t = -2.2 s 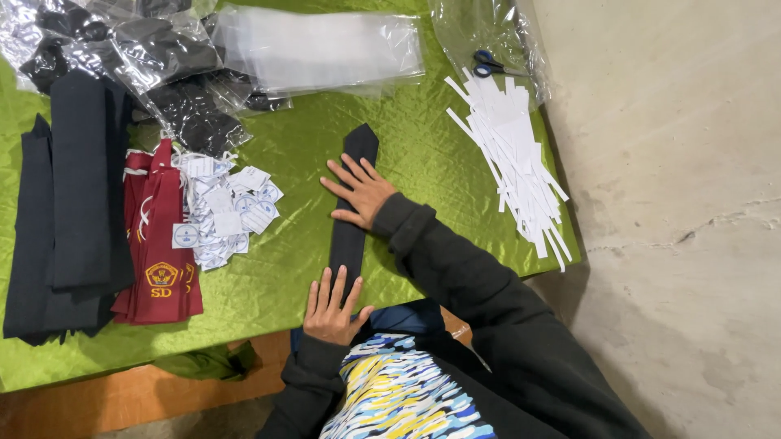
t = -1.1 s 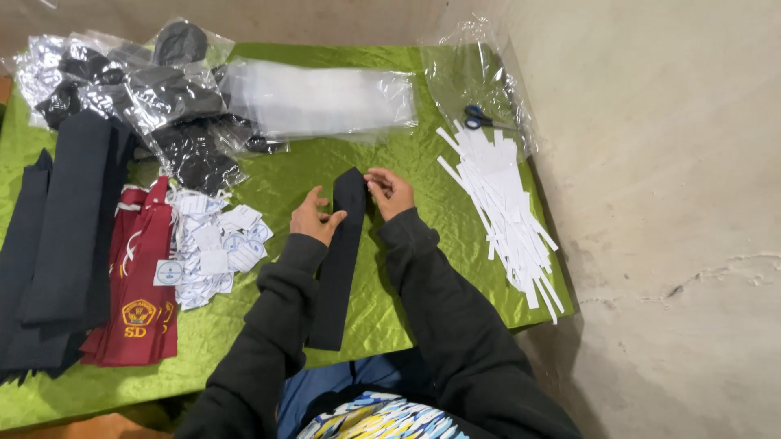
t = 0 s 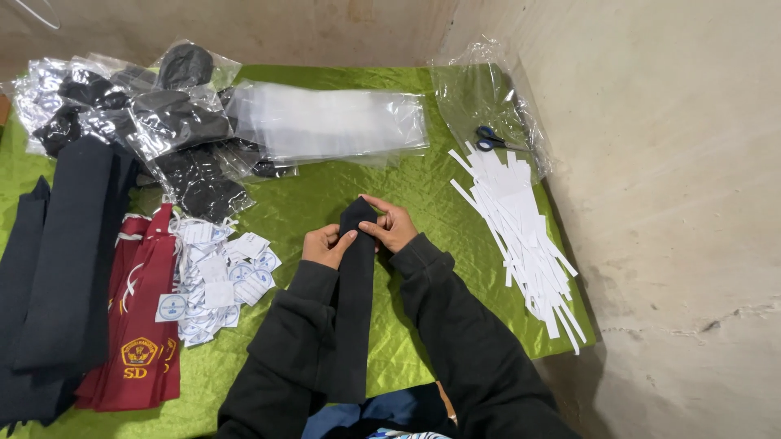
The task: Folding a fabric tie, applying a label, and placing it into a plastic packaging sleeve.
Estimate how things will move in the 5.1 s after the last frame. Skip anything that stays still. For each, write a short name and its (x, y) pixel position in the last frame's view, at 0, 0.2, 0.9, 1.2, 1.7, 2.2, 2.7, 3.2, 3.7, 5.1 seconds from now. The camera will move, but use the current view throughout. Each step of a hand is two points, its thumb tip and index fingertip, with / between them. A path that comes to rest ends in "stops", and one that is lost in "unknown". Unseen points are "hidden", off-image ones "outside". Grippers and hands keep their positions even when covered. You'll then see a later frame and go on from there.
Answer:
dark folded necktie: (353, 299) (361, 293) (364, 298) (362, 300) (358, 302) (359, 283) (358, 281) (357, 277) (350, 278) (351, 280)
left hand: (352, 231)/(353, 234) (348, 227)/(349, 230) (335, 223)/(343, 223) (345, 222)/(350, 221) (356, 228)/(351, 218) (371, 287)/(361, 268) (366, 331)/(351, 302) (356, 348)/(350, 343) (331, 359)/(316, 336) (340, 365)/(332, 361)
right hand: (363, 225)/(364, 196) (361, 222)/(360, 209) (357, 227)/(370, 242) (357, 223)/(368, 239) (360, 219)/(370, 237) (373, 202)/(378, 226) (370, 206)/(389, 227) (371, 205)/(382, 217) (369, 207)/(380, 219) (367, 209)/(373, 214)

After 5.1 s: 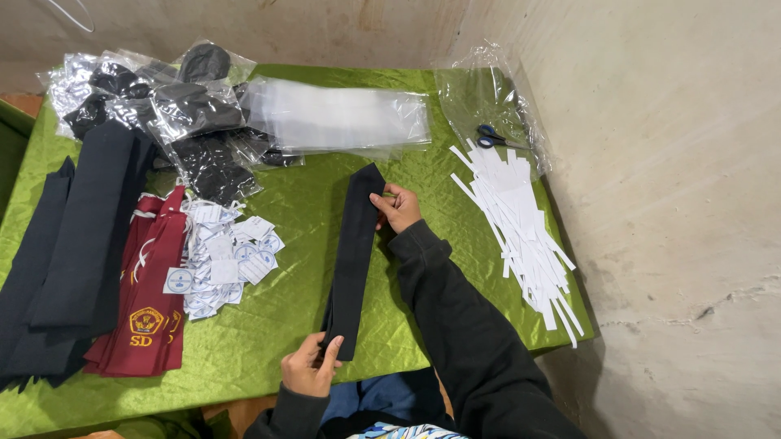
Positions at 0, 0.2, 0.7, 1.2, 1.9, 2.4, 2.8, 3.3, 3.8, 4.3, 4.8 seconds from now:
dark folded necktie: (353, 262) (355, 264) (357, 264) (355, 262) (355, 264) (358, 266) (356, 268) (353, 268) (351, 278) (359, 275) (366, 273)
left hand: (339, 342)/(332, 339) (347, 347)/(330, 365) (341, 353)/(334, 350) (333, 352)/(329, 343) (334, 362)/(326, 346) (334, 362)/(331, 355) (333, 357)/(334, 360) (302, 370)/(296, 333) (357, 215)/(342, 197) (356, 227)/(357, 230) (354, 222)/(355, 231)
right hand: (371, 196)/(376, 201) (372, 196)/(379, 202) (374, 194)/(381, 201) (379, 189)/(387, 198) (379, 189)/(382, 191) (383, 185)/(383, 190) (381, 187)/(385, 191) (379, 188)/(382, 191) (374, 196)/(379, 192) (371, 198)/(373, 192) (364, 211)/(364, 207)

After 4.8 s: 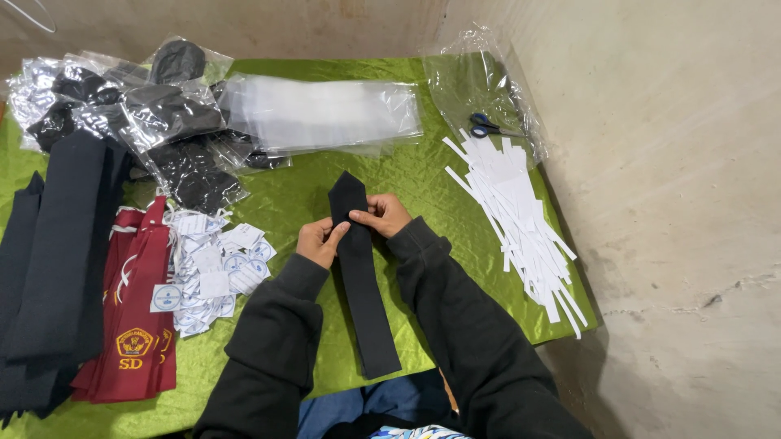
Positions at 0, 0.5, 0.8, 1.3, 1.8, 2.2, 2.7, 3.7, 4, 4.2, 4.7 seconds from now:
dark folded necktie: (361, 274) (363, 284) (364, 289) (364, 256) (366, 233) (364, 244) (358, 247) (362, 257) (363, 261) (360, 260) (360, 274)
left hand: (346, 223)/(347, 232) (359, 235)/(358, 235) (362, 241)/(362, 235) (358, 238)/(356, 235) (378, 255)/(373, 256) (378, 301)/(376, 286) (360, 343)/(363, 331) (344, 217)/(350, 222) (358, 224)/(362, 222) (365, 234)/(360, 218) (374, 244)/(370, 221)
right hand: (356, 210)/(355, 206) (355, 205)/(363, 218) (356, 202)/(363, 218) (356, 194)/(362, 207) (358, 194)/(363, 208) (362, 192)/(364, 205) (358, 195)/(387, 212) (357, 211)/(358, 214) (351, 202)/(355, 218) (354, 205)/(358, 219) (352, 206)/(364, 193)

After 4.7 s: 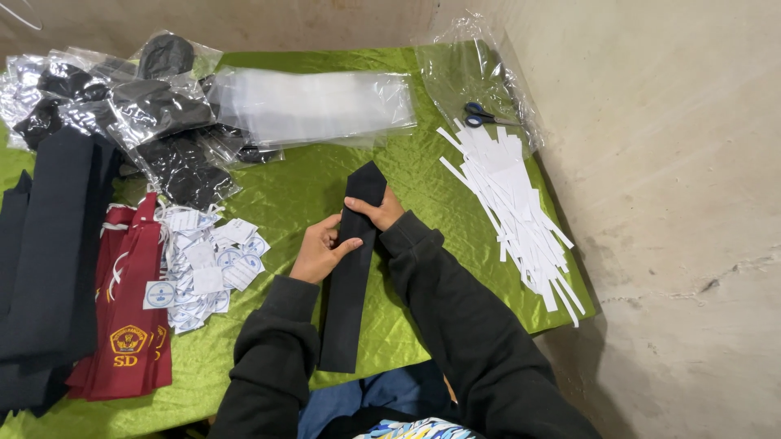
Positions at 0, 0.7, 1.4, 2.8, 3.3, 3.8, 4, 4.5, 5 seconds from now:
dark folded necktie: (350, 267) (348, 265) (345, 275) (366, 262) stops
white label with blue logo: hidden hidden hidden hidden hidden (241, 224) (283, 209) (331, 207) (346, 209)
left hand: (363, 237)/(359, 214) (357, 235)/(356, 215) (344, 226)/(344, 245) (261, 228)/(246, 209) (253, 229)/(237, 213) (243, 216)/(229, 200) (287, 202)/(271, 187) (328, 211)/(320, 183) (339, 209)/(332, 205)
right hand: (341, 199)/(354, 186) (354, 176)/(345, 197) (350, 198)/(356, 215) (357, 183)/(362, 198) (355, 183)/(360, 198) (355, 184)/(359, 199) (353, 184)/(359, 199) (351, 187)/(356, 197) (351, 195)/(350, 187)

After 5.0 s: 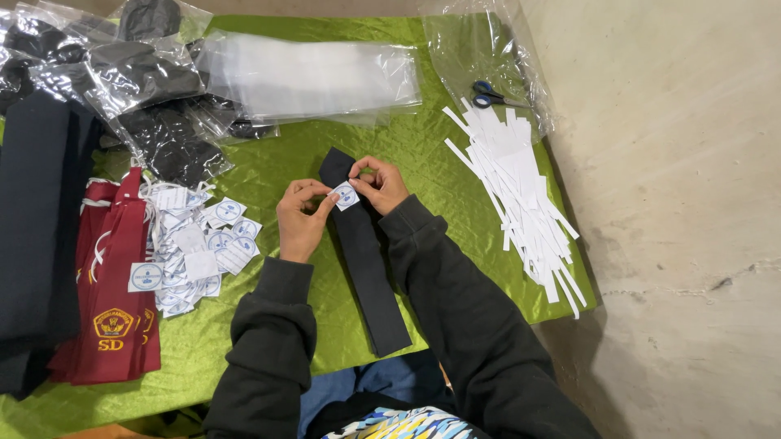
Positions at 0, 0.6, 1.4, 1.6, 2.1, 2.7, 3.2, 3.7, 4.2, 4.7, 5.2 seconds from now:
clear plastic sleeve: hidden hidden hidden hidden hidden hidden (317, 78) (313, 75) (312, 82) (337, 124) (332, 134)
left hand: (337, 195)/(331, 191) (343, 198)/(316, 166) (344, 195)/(339, 186) (342, 194)/(338, 184) (330, 188)/(334, 187) (330, 186)/(334, 190) (330, 186)/(335, 190) stops
right hand: (350, 180)/(350, 171) (344, 189)/(349, 178) (347, 189)/(361, 184) (344, 186)/(355, 180) (346, 205)/(350, 182) (355, 204)/(362, 179) (416, 95)/(415, 97) (397, 78)/(406, 87) (408, 93)/(412, 100) (364, 158)/(364, 158) (374, 148)/(384, 163)

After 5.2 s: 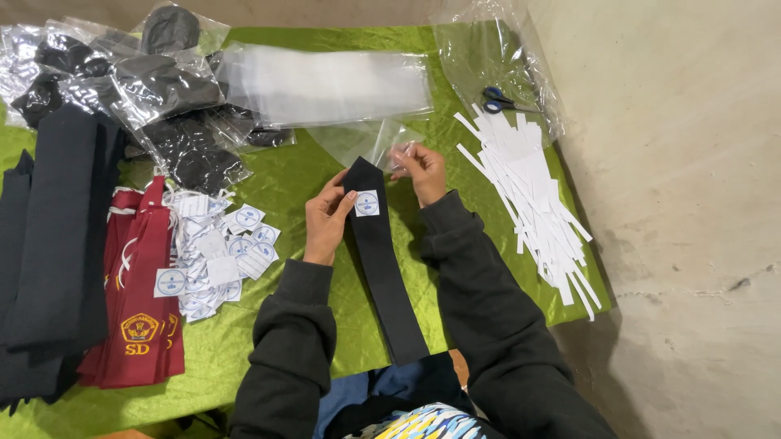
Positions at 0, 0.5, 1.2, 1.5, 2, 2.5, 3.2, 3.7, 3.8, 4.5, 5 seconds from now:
dark folded necktie: (382, 261) (382, 265) (384, 265) (382, 262) (383, 261) (384, 261) (387, 261) (388, 261) (388, 261) (381, 255) (384, 279)
white label with blue logo: (366, 204) (372, 208) (372, 207) (371, 205) (372, 205) (372, 205) (380, 204) (380, 203) (381, 204) (368, 198) (363, 219)
clear plastic sleeve: (360, 138) (417, 93) (366, 86) (361, 104) (361, 104) (361, 104) (371, 104) (356, 105) (362, 105) (353, 102) (355, 115)
left hand: (355, 192)/(359, 197) (362, 196)/(363, 202) (358, 194)/(360, 201) (358, 193)/(359, 199) (358, 193)/(359, 199) (358, 193)/(359, 200) (367, 192)/(369, 196) (368, 191)/(370, 197) (369, 192)/(371, 198) (359, 187)/(360, 182) (325, 177)/(329, 169)
right hand: (393, 151)/(403, 165) (494, 46)/(496, 97) (392, 83)/(385, 86) (433, 165)/(441, 147) (404, 154)/(418, 144) (391, 160)/(404, 162) (384, 158)/(393, 145) (385, 157)/(392, 151) (389, 153)/(399, 151) (364, 189)/(365, 173) (359, 211)/(372, 186)

